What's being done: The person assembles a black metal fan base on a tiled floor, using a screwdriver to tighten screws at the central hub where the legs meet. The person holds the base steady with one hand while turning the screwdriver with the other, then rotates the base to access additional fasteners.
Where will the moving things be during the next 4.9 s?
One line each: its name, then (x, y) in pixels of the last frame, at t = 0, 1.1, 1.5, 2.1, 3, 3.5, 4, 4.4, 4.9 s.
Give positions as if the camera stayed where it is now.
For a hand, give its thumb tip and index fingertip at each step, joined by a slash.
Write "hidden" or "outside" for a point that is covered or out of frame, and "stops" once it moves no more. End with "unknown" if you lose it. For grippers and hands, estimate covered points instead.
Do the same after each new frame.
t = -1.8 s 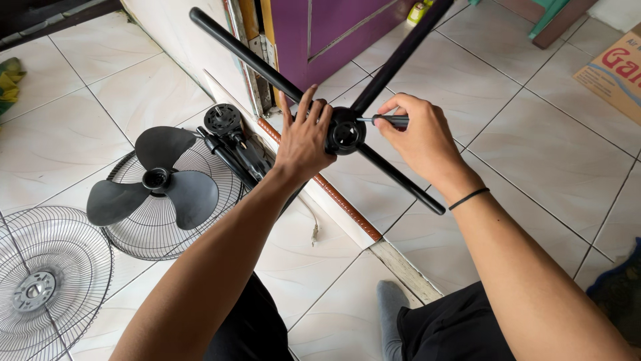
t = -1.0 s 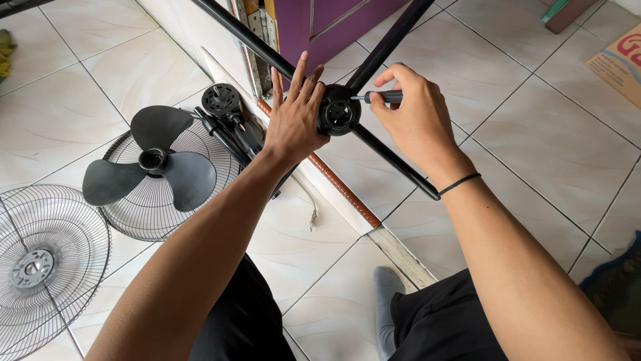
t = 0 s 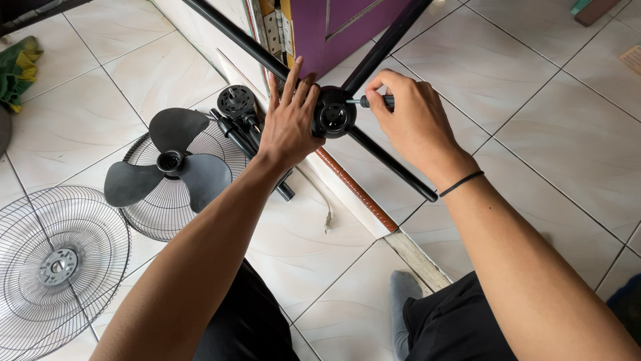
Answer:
right hand: (369, 95)/(374, 97) (366, 104)/(369, 99) (358, 102)/(368, 96) (365, 98)/(372, 100) (371, 101)/(376, 104) (363, 103)/(363, 92) (366, 101)/(370, 100) (360, 102)/(365, 91) (365, 103)/(370, 92)

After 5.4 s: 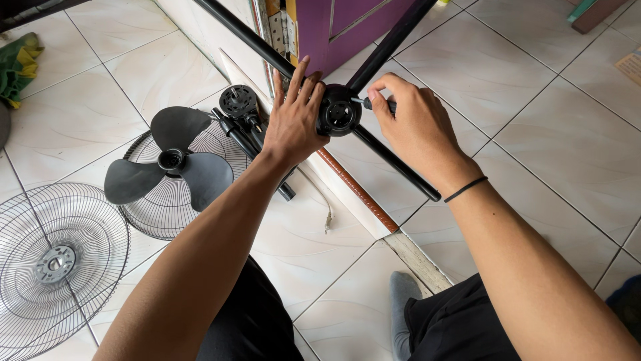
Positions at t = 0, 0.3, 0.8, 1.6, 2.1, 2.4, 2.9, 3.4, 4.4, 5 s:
right hand: (370, 95)/(374, 97) (372, 95)/(376, 95) (375, 102)/(379, 96) (374, 99)/(376, 93) (378, 108)/(379, 104) (374, 106)/(375, 96) (375, 95)/(380, 98) (375, 105)/(379, 101) (370, 105)/(373, 95) (366, 102)/(371, 94)

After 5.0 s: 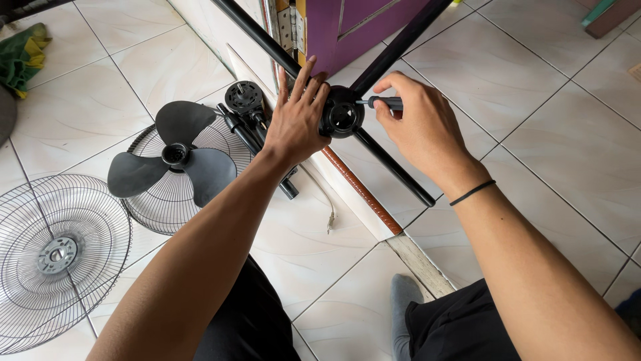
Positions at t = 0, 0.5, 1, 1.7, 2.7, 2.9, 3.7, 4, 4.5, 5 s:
right hand: (374, 103)/(379, 95) (381, 88)/(386, 90) (378, 103)/(389, 104) (379, 104)/(383, 102) (375, 110)/(379, 102) (370, 104)/(376, 98) (371, 110)/(381, 109) (361, 97)/(375, 94) (374, 99)/(387, 113) (374, 105)/(381, 105)

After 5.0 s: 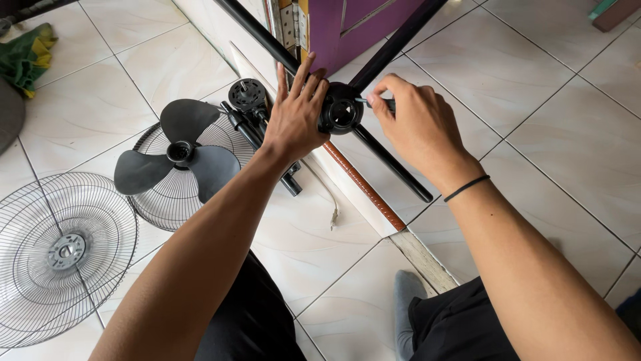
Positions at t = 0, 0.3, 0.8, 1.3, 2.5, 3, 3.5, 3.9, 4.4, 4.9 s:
right hand: (373, 100)/(381, 100) (370, 97)/(380, 91) (374, 100)/(379, 92) (376, 93)/(382, 96) (370, 103)/(375, 96) (375, 99)/(379, 95) (373, 103)/(379, 104) (370, 99)/(374, 99) (367, 100)/(372, 90) (374, 104)/(376, 98)

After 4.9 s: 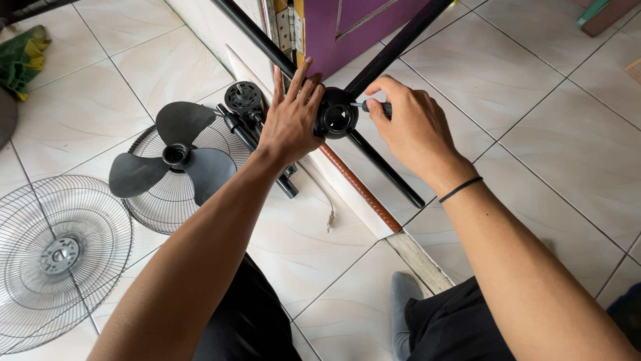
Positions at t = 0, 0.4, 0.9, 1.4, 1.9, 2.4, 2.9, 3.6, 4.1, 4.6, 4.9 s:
right hand: (371, 105)/(373, 100) (365, 106)/(370, 97) (370, 103)/(372, 97) (363, 106)/(372, 98) (366, 106)/(370, 99) (367, 99)/(370, 101) (363, 105)/(367, 95) (366, 104)/(369, 103) (361, 103)/(362, 90) (368, 110)/(370, 103) (367, 106)/(369, 100)

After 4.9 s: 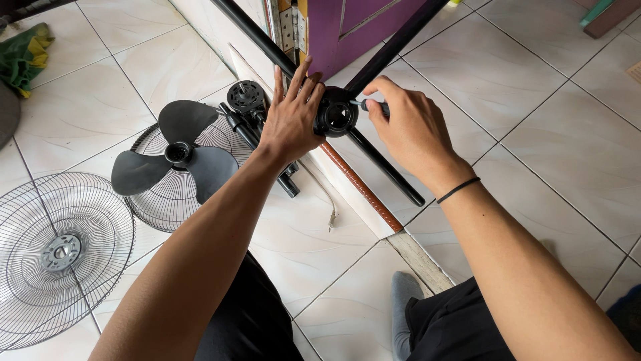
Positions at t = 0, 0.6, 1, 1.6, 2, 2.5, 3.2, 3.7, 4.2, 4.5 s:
black cross-shaped fan base: (335, 112) (335, 112) (337, 112) (339, 113) (339, 112) (338, 112) (345, 116) (356, 118) (358, 121) (350, 120)
small dark-handled screwdriver: (372, 106) (372, 105) (372, 107) (372, 107) (371, 103) (375, 101) (379, 116) (392, 114) (392, 111) (384, 112)
left hand: (322, 141)/(319, 82) (322, 142)/(319, 83) (322, 141)/(318, 81) (325, 140)/(322, 84) (323, 140)/(322, 83) (323, 141)/(323, 84) (323, 143)/(332, 87) (330, 142)/(344, 87) (331, 143)/(345, 89) (330, 146)/(338, 90)
right hand: (370, 106)/(372, 100) (364, 104)/(368, 92) (366, 105)/(373, 105) (367, 96)/(375, 101) (365, 89)/(375, 98) (370, 86)/(379, 105) (378, 119)/(374, 119) (392, 122)/(386, 117) (388, 114)/(392, 122) (388, 116)/(382, 107)

